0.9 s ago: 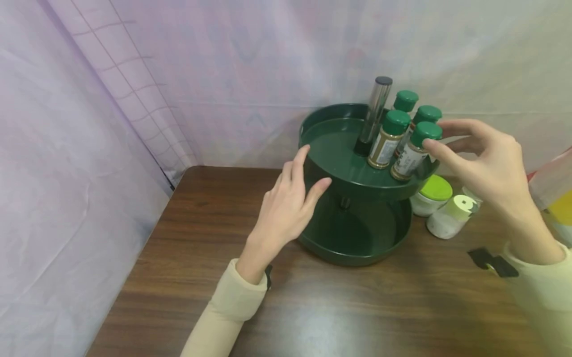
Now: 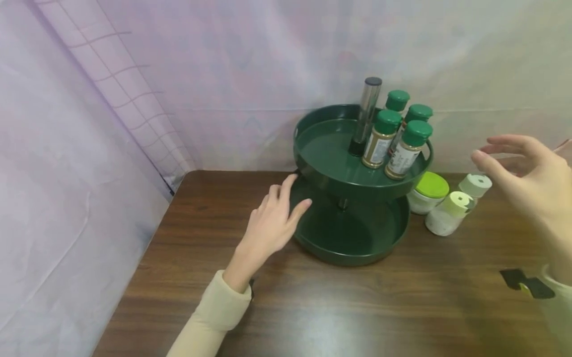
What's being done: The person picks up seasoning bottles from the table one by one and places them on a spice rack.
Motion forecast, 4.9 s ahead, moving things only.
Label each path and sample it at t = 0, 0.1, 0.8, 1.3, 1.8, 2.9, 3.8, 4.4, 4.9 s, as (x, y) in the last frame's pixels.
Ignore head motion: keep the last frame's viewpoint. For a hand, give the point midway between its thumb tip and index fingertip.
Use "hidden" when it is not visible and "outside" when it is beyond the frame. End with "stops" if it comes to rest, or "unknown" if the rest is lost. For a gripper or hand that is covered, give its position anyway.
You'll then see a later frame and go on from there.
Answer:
white shaker with pale yellow cap: (448, 214) (448, 214) (448, 214) (448, 214) (448, 214) (462, 209) (419, 197) (390, 203) (375, 204)
left hand: (301, 186) (300, 189) (294, 205) (294, 213) (295, 218) stops
right hand: (480, 148) (480, 154) (472, 192) (457, 201) (450, 202) (472, 199) (428, 186) (403, 186) (396, 178)

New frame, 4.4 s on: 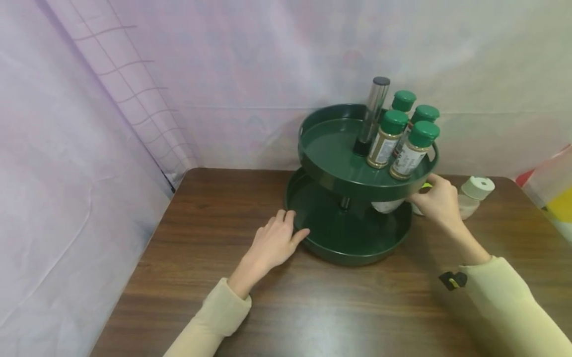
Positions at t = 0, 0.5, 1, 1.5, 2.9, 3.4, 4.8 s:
white shaker with pale yellow cap: (393, 203) (378, 204) stops
right hand: (406, 187) (399, 178) (394, 175) (396, 179) (452, 190) (478, 187) (470, 196)

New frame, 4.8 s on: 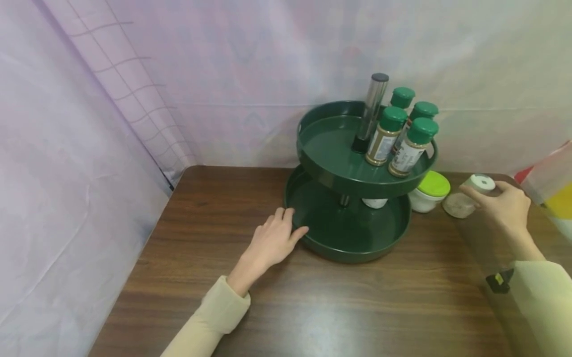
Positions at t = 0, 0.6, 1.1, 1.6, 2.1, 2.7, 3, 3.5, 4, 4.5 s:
glass shaker with pale mint cap: (468, 197) (479, 200) (481, 200) (457, 199) (426, 198) (388, 207) (376, 210) (368, 212) stops
right hand: (469, 193) (483, 195) (486, 198) (463, 193) (433, 189) (393, 195) (381, 197) (370, 194) (373, 195) (401, 200)

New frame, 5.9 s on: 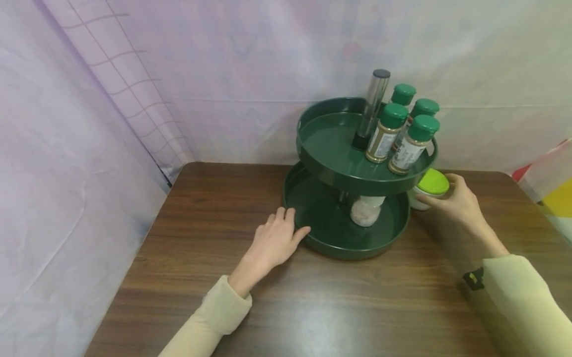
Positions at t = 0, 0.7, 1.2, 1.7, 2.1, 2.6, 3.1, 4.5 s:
seasoning jar with lime green lid: (429, 189) (427, 188) (435, 189) (454, 192) (451, 204) (438, 217) (403, 224) (337, 215)
right hand: (430, 184) (423, 185) (435, 186) (454, 190) (453, 202) (439, 216) (402, 221) (336, 211)

